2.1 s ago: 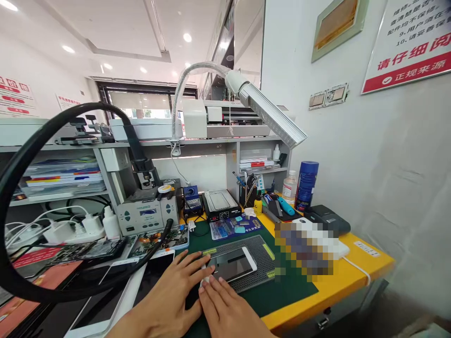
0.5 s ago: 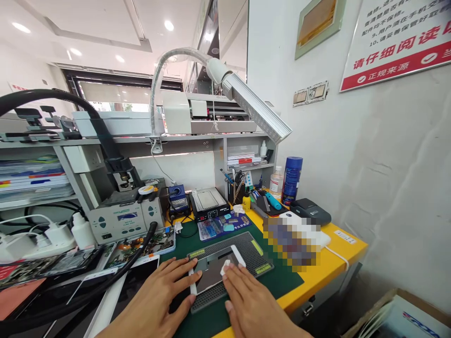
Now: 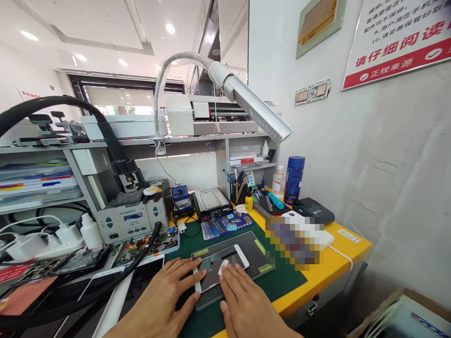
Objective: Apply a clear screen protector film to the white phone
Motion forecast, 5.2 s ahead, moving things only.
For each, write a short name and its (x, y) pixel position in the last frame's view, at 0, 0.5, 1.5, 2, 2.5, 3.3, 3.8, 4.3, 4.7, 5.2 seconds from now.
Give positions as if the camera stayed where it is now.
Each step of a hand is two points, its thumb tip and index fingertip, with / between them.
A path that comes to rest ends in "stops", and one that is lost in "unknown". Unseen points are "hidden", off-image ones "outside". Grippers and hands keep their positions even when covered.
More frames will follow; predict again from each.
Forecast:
small white wiping cloth: (223, 268) (207, 279) (241, 254) (232, 243) (217, 251) (192, 263) (193, 262) (189, 267) (193, 274) (198, 283)
left hand: (195, 293)/(209, 270) (197, 293)/(210, 271) (194, 292)/(208, 274) (201, 291)/(208, 273) (201, 281)/(204, 270) (191, 294)/(191, 248) (189, 292)/(192, 250) (191, 293)/(195, 249) (191, 297)/(199, 259) (183, 306)/(204, 269)
right hand: (221, 300)/(216, 276) (203, 317)/(200, 287) (244, 279)/(237, 259) (231, 259)/(227, 246) (218, 267)/(212, 257) (192, 283)/(187, 271) (190, 284)/(186, 273) (192, 292)/(183, 283) (198, 305)/(187, 290) (196, 325)/(185, 295)

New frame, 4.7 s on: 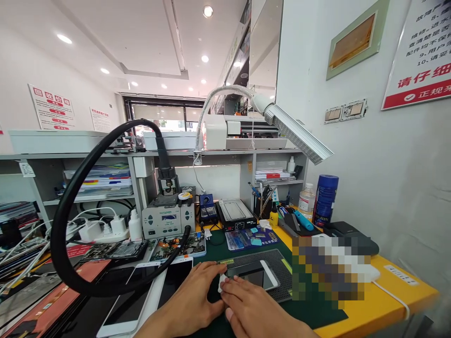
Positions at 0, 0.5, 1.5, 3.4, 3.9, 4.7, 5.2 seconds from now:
small white wiping cloth: (222, 282) (226, 292) (278, 277) (263, 261) (264, 264) (268, 268) (264, 261)
left hand: (222, 304)/(228, 268) (214, 311)/(232, 279) (229, 302)/(234, 277) unknown
right hand: (228, 313)/(216, 297) (225, 334)/(214, 301) (283, 312)/(269, 283) (269, 271)/(257, 264) (272, 275)/(262, 275) (273, 282)/(261, 268) (270, 274)/(258, 262)

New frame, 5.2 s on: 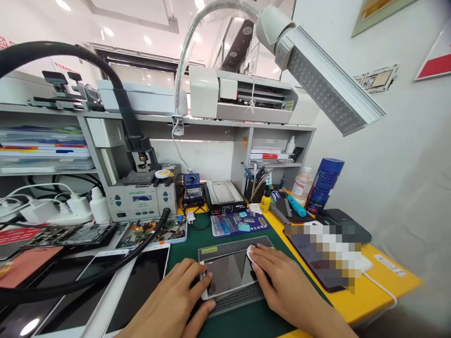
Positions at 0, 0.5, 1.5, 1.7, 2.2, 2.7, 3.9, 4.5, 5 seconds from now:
small white wiping cloth: (251, 253) (249, 250) (200, 264) (196, 262) (199, 263) (200, 263) (200, 288) (205, 286) (204, 291)
left hand: (209, 299)/(217, 279) (206, 300)/(216, 288) (205, 300)/(213, 297) (202, 305)/(210, 300) (204, 297)/(200, 252) (207, 298)/(205, 299) (198, 304)/(213, 272) (195, 312)/(213, 269) (194, 307)/(214, 270)
right hand: (257, 268)/(244, 253) (257, 265)/(243, 253) (211, 282)/(197, 268) (207, 284)/(194, 267) (215, 281)/(196, 265) (213, 286)/(195, 265) (210, 324)/(195, 295) outside/(199, 298) (204, 328)/(198, 301)

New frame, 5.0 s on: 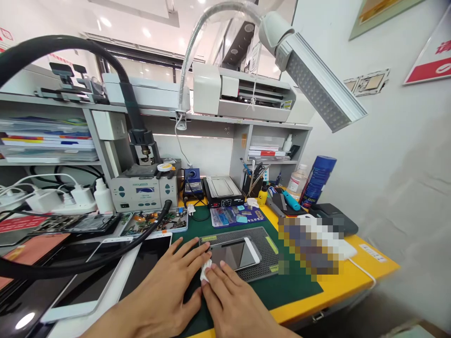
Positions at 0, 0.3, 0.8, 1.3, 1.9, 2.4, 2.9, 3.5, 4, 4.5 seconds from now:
small white wiping cloth: (206, 271) (210, 269) (235, 267) (257, 263) (258, 265) (258, 265) (258, 259) (248, 240) (246, 237) (236, 239)
left hand: (196, 286)/(214, 254) (194, 284)/(215, 251) (206, 281)/(215, 256) (204, 278)/(215, 252) (205, 282)/(218, 264) (205, 282)/(218, 265) (203, 281)/(217, 264) stops
right hand: (206, 302)/(201, 280) (211, 300)/(205, 279) (240, 299)/(231, 274) (267, 285)/(251, 266) (270, 284)/(252, 263) (270, 282)/(255, 262) (267, 274)/(253, 257) (254, 251)/(242, 239) (253, 246)/(240, 238) (243, 248)/(232, 241)

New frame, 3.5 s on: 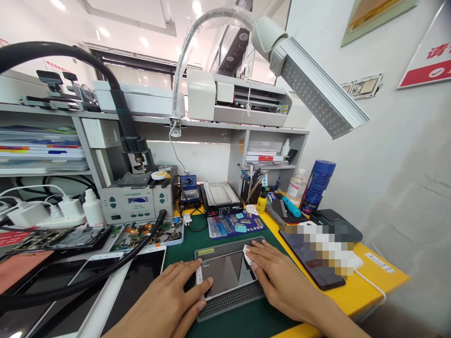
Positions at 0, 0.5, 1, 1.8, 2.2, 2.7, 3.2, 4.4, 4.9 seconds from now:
small white wiping cloth: (247, 253) (245, 250) (235, 252) (204, 261) (197, 263) (197, 263) (196, 266) (196, 282) (196, 291)
left hand: (201, 301)/(215, 281) (199, 299)/(214, 278) (198, 300)/(215, 280) (200, 303)/(214, 281) (201, 302)/(209, 293) (201, 301)/(210, 294) (201, 301)/(209, 297) (201, 304)/(208, 255) (198, 319)/(213, 266)
right hand: (254, 266)/(241, 252) (253, 260)/(239, 250) (242, 263)/(230, 255) (210, 274)/(199, 263) (201, 278)/(192, 268) (204, 283)/(192, 272) (201, 288)/(193, 273) (205, 308)/(194, 284) (210, 322)/(195, 294)

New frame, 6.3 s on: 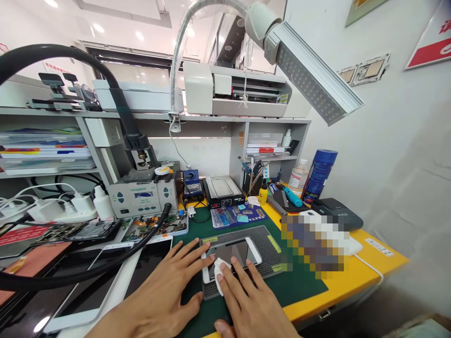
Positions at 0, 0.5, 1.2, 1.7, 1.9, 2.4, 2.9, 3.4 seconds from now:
small white wiping cloth: (220, 273) (252, 262) (258, 260) (249, 243) (247, 240) (246, 240) (229, 245) (207, 252)
left hand: (195, 294)/(217, 256) (205, 283)/(217, 256) (202, 286)/(215, 263) (202, 286)/(215, 264) (203, 286)/(216, 263) (202, 286)/(217, 262) (201, 285)/(214, 264) (201, 285)/(210, 276)
right hand: (216, 316)/(216, 276) (257, 298)/(246, 264) (267, 287)/(254, 259) (255, 262)/(245, 242) (253, 255)/(243, 239) (251, 257)/(240, 239) (234, 264)/(225, 246) (213, 269)/(202, 255)

